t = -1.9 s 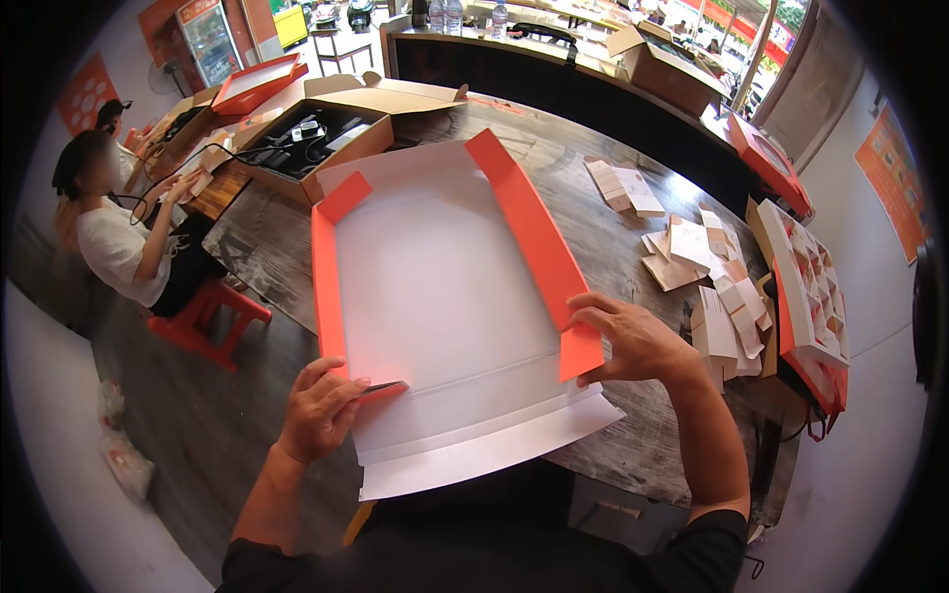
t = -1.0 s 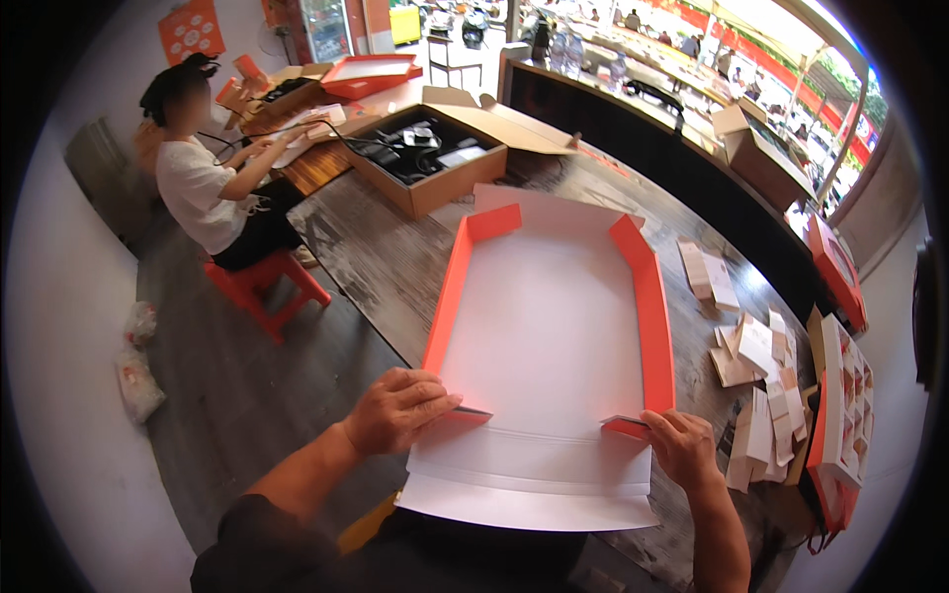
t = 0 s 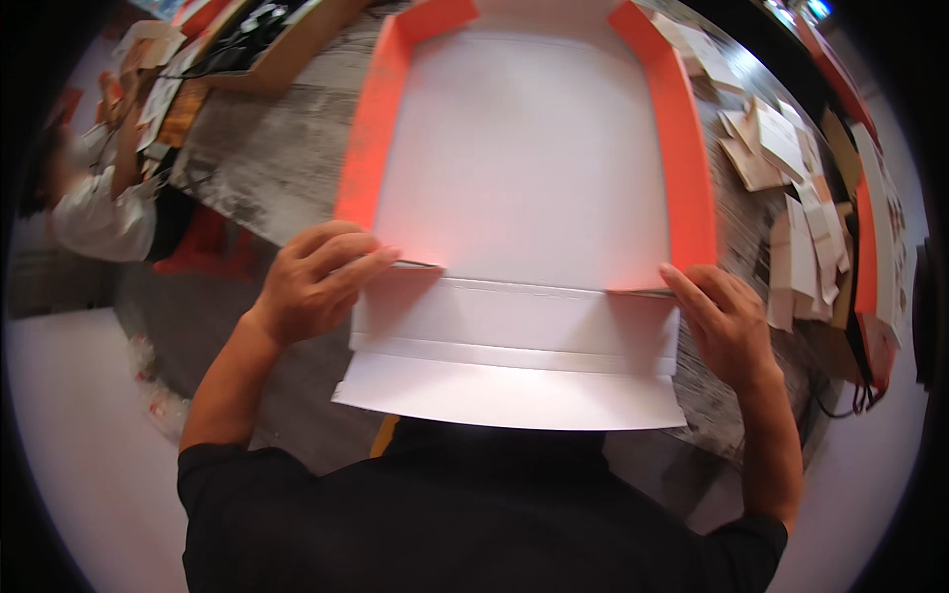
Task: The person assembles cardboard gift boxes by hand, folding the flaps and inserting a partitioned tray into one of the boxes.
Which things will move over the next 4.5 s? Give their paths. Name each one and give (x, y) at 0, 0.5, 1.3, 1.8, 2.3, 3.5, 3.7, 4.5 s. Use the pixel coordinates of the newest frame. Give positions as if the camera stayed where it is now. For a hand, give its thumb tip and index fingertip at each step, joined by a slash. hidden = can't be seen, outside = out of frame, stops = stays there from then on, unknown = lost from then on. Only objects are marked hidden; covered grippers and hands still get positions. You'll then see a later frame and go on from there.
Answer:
orange cardboard gift box with white interior: (526, 178) (523, 163) (531, 152) (523, 139) (520, 139) (511, 125) stops
left hand: (363, 267)/(400, 249) (362, 293)/(407, 254) (379, 295)/(420, 257) (401, 292)/(416, 248) (400, 272)/(397, 269) (417, 255)/(382, 195) (418, 250)/(387, 195) (403, 243)/(390, 201)
right hand: (692, 310)/(668, 264) (693, 343)/(677, 274) (689, 312)/(692, 288) (671, 304)/(677, 273) (679, 305)/(684, 283) (705, 278)/(706, 239) (703, 278)/(699, 240) (690, 273)/(686, 243)

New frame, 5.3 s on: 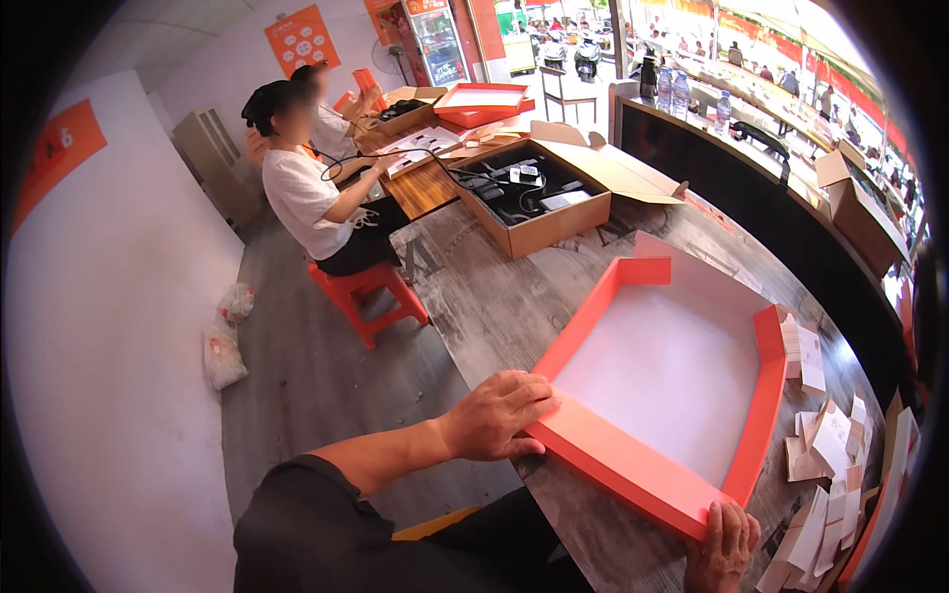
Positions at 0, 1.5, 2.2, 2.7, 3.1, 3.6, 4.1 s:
orange cardboard gift box with white interior: (663, 382) (658, 392) (642, 388) (620, 403) (620, 401) (625, 398) (641, 381)
left hand: (544, 449)/(555, 400) (582, 483)/(611, 462) (556, 475)/(589, 454) (553, 512)/(550, 475) (541, 500)/(532, 464) (661, 528)/(672, 474) (622, 489)/(646, 479)
right hand: (699, 533)/(712, 503) (652, 521)/(666, 498) (609, 539)/(628, 514) (595, 560)/(633, 517) (726, 491)/(752, 467) (729, 481)/(748, 455) (759, 479)/(759, 458)

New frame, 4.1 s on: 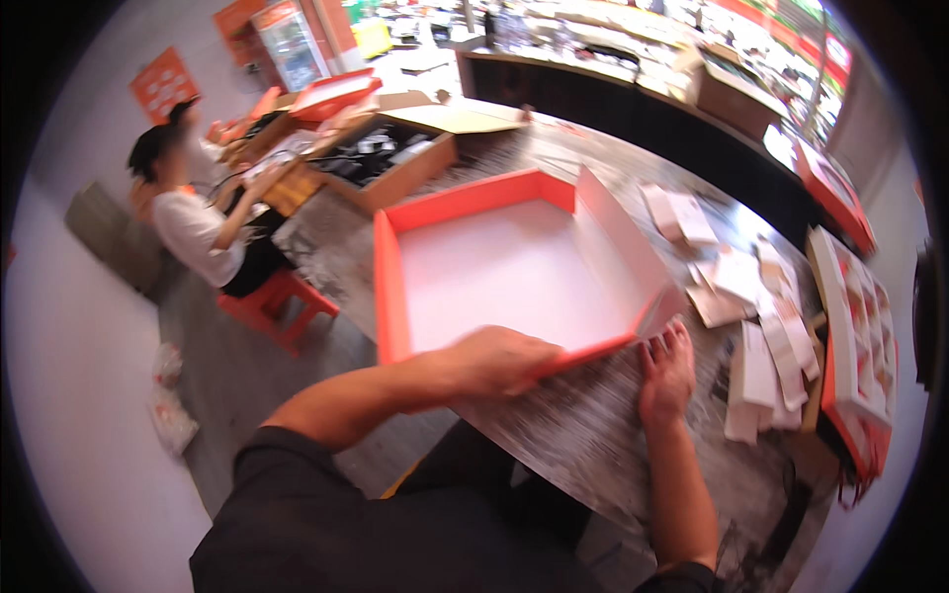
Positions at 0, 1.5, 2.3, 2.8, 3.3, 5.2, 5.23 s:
orange cardboard gift box with white interior: (512, 274) (547, 282) (551, 293) (552, 302) (555, 291) stops
left hand: (534, 378)/(555, 363) (437, 351)/(452, 342) (453, 342)/(464, 332) (451, 335)/(469, 323) (447, 337)/(471, 327) (433, 371)/(462, 337) (433, 371)/(462, 337)
right hand: (682, 338)/(676, 322) (613, 412)/(615, 404) (634, 395)/(635, 389) (638, 390)/(640, 385) (635, 390)/(630, 384) (628, 408)/(625, 384) (628, 408)/(625, 384)

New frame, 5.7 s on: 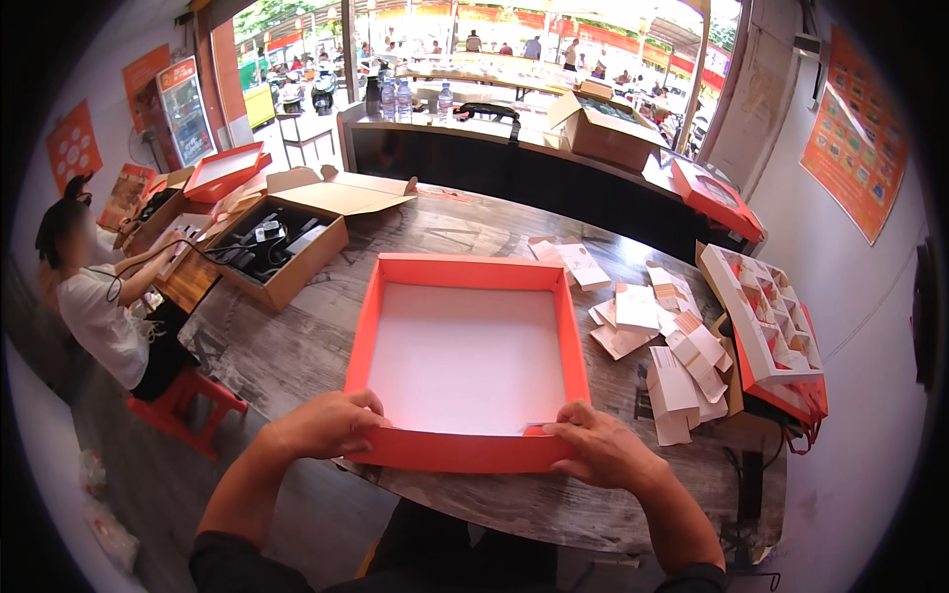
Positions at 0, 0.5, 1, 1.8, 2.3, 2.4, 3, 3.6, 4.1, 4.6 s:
orange cardboard gift box with white interior: (467, 360) (464, 355) (465, 353) (460, 348) (455, 358) (454, 360) (453, 351) stops
left hand: (367, 449)/(390, 430) (371, 437)/(385, 417) (377, 426)/(391, 406) (369, 447)/(372, 412) (362, 458)/(363, 427) (364, 463)/(367, 429) (377, 450)/(384, 403) (378, 444)/(386, 400) (369, 431)/(378, 406) (428, 443)/(406, 398)
right hand: (557, 467)/(548, 430) (564, 477)/(554, 420) (574, 461)/(551, 414) (573, 451)/(552, 409) (577, 465)/(564, 426) (577, 467)/(563, 430) (573, 447)/(566, 412) (575, 438)/(565, 407) (577, 443)/(570, 409) (571, 437)/(559, 405)

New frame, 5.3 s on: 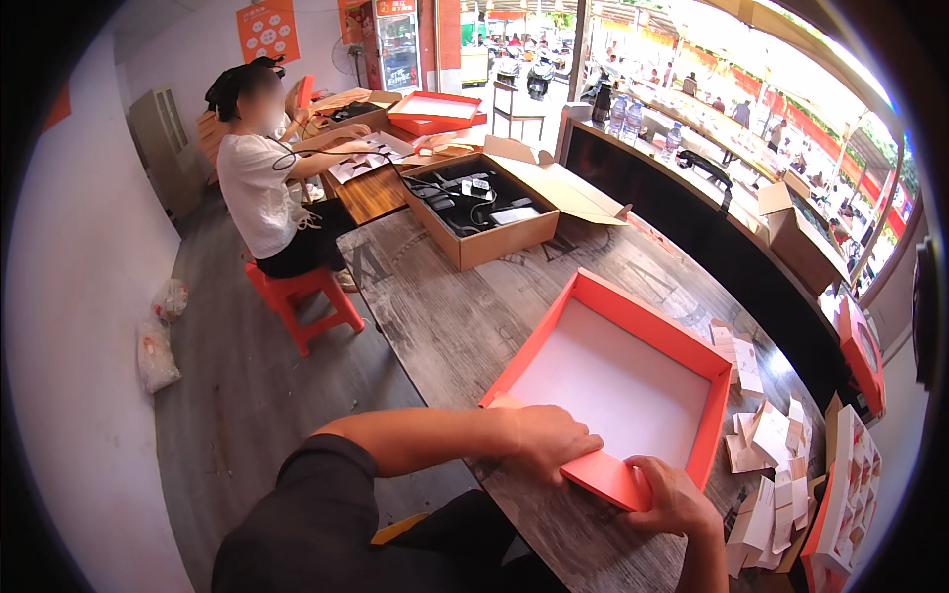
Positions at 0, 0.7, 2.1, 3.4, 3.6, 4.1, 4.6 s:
orange cardboard gift box with white interior: (615, 388) (615, 394) (614, 403) (625, 406) (628, 400) (626, 404) (624, 409)
left hand: (557, 481)/(583, 447) (550, 493)/(567, 450) (538, 499)/(555, 453) (550, 460)/(526, 430) (548, 458)/(528, 425) (568, 473)/(540, 443) (565, 477)/(536, 453)
right hand: (622, 522)/(634, 464) (617, 528)/(617, 479) (626, 529)/(609, 505) (609, 498)/(623, 506) (602, 495)/(619, 499) (599, 496)/(614, 501) (594, 502)/(611, 504)

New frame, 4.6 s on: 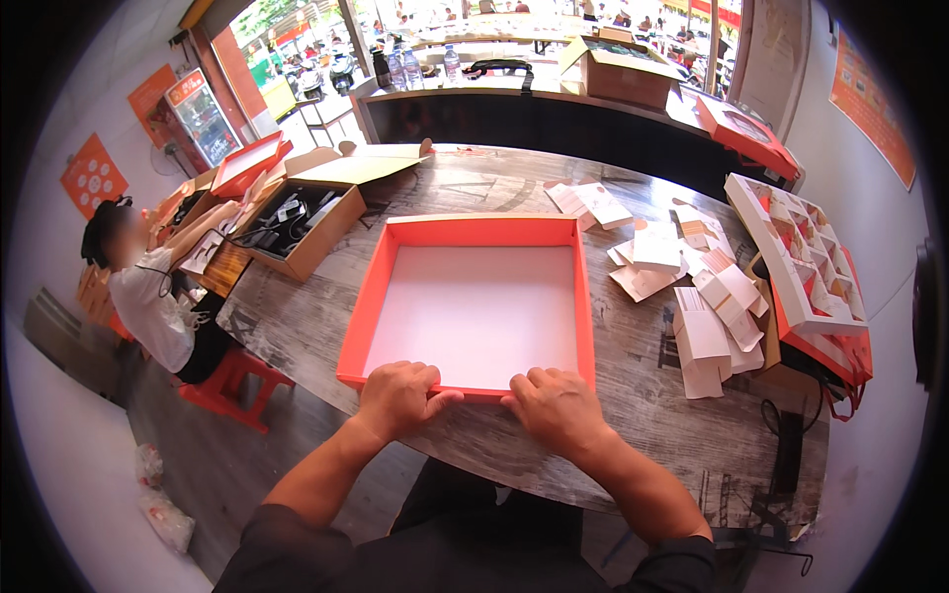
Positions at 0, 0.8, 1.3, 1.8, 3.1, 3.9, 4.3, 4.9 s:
orange cardboard gift box with white interior: (474, 308) (462, 330) (470, 335) (468, 331) (454, 315) (454, 317) (448, 320) (455, 350)
white partitioned cardboard tray: (798, 251) (798, 251) (798, 251) (798, 251) (798, 251) (793, 248) (826, 221) (500, 247)
left hand: (460, 395)/(427, 389) (438, 254)/(428, 231) (441, 256)/(421, 247) (442, 255)/(424, 240) (424, 417)/(428, 387) (456, 429)/(436, 406) (462, 428)/(444, 405) (451, 434)/(425, 408)
right hand: (504, 403)/(523, 396) (481, 430)/(504, 416) (489, 435)/(507, 421) (499, 424)/(510, 414) (785, 290)/(816, 278) (784, 302)/(804, 298) (819, 291)/(835, 292) (633, 335)/(630, 300)

